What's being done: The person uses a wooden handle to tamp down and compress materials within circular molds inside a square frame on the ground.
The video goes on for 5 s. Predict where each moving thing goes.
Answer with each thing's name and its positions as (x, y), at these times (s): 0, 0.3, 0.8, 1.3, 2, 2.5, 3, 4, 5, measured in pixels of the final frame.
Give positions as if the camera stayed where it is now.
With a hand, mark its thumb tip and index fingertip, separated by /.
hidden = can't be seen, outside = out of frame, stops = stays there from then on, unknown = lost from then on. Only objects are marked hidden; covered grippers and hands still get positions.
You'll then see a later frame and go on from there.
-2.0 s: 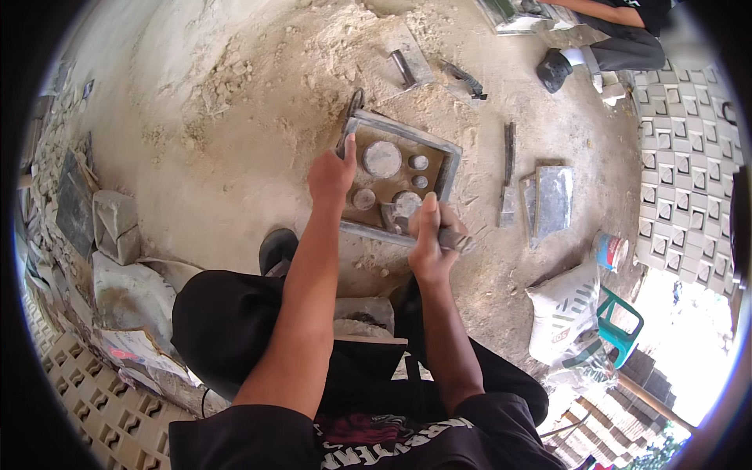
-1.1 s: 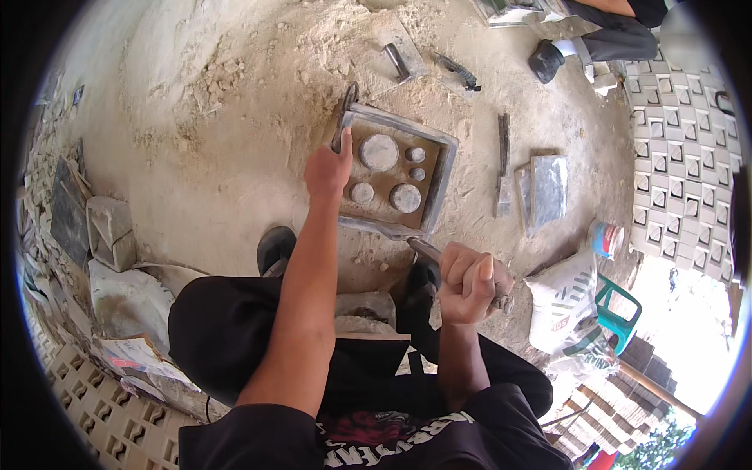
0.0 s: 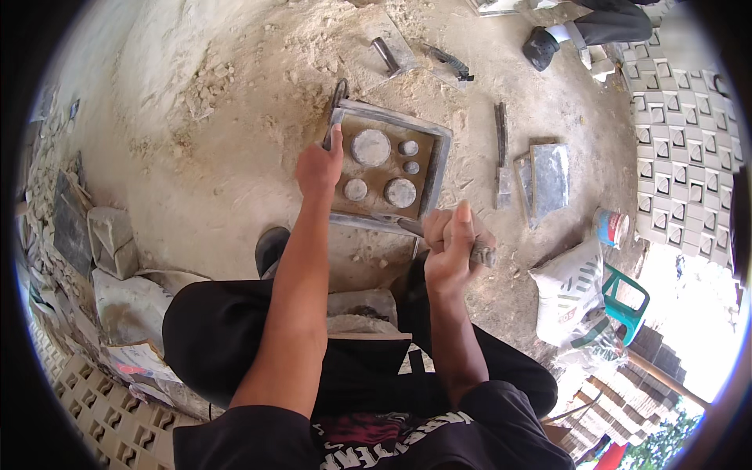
wooden-handled tamping tool: (435, 235) (434, 223) (414, 215) (404, 217) (430, 227) (446, 232) (456, 240) (451, 233) (404, 221)
right hand: (463, 206)/(445, 244) (452, 182)/(438, 221) (413, 173)/(409, 216) (420, 174)/(415, 220) (455, 193)/(444, 231) (472, 201)/(460, 237) (504, 217)/(485, 253) (488, 219)/(480, 249) (433, 197)/(414, 217)

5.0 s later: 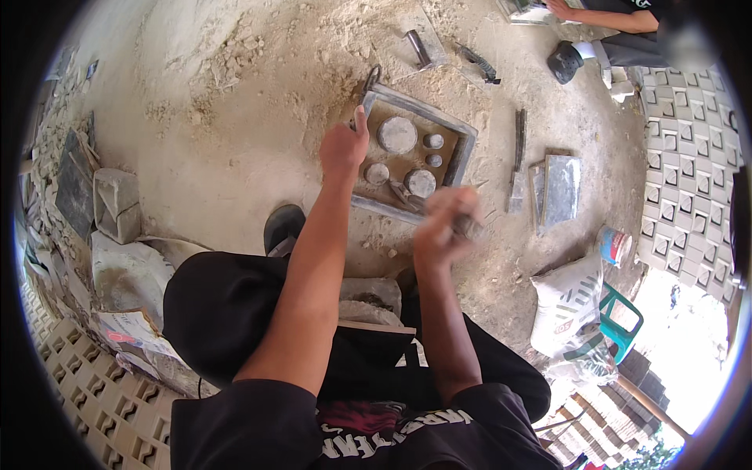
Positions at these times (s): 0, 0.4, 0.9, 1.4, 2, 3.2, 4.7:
wooden-handled tamping tool: (429, 209) (440, 216) (422, 211) (422, 218) (428, 160) (389, 199) (439, 222)
left hand: (361, 112)/(350, 141) (360, 112)/(349, 140) (360, 113)/(350, 143) (359, 113)/(348, 143) (356, 116)/(351, 151) (427, 32)/(390, 44) (444, 71)/(410, 67)
right hand: (461, 188)/(438, 206) (463, 187)/(448, 224) (431, 199)/(431, 232) (415, 193)/(423, 223) (408, 134)/(422, 166) (377, 156)/(378, 193) (426, 179)/(422, 221)

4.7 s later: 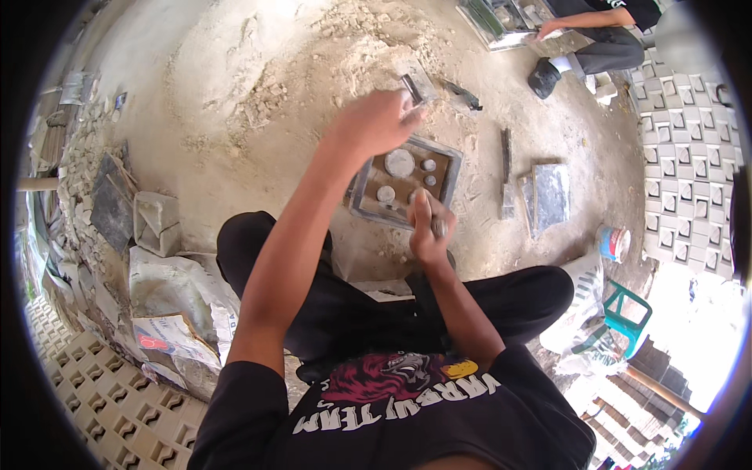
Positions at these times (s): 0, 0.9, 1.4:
wooden-handled tamping tool: (428, 220) (419, 221) (401, 206)
left hand: (421, 116)/(400, 114) (441, 154)/(421, 139) (431, 131)/(407, 125)
right hand: (416, 190)/(416, 220) (411, 198)/(408, 221) (392, 178)/(389, 194)

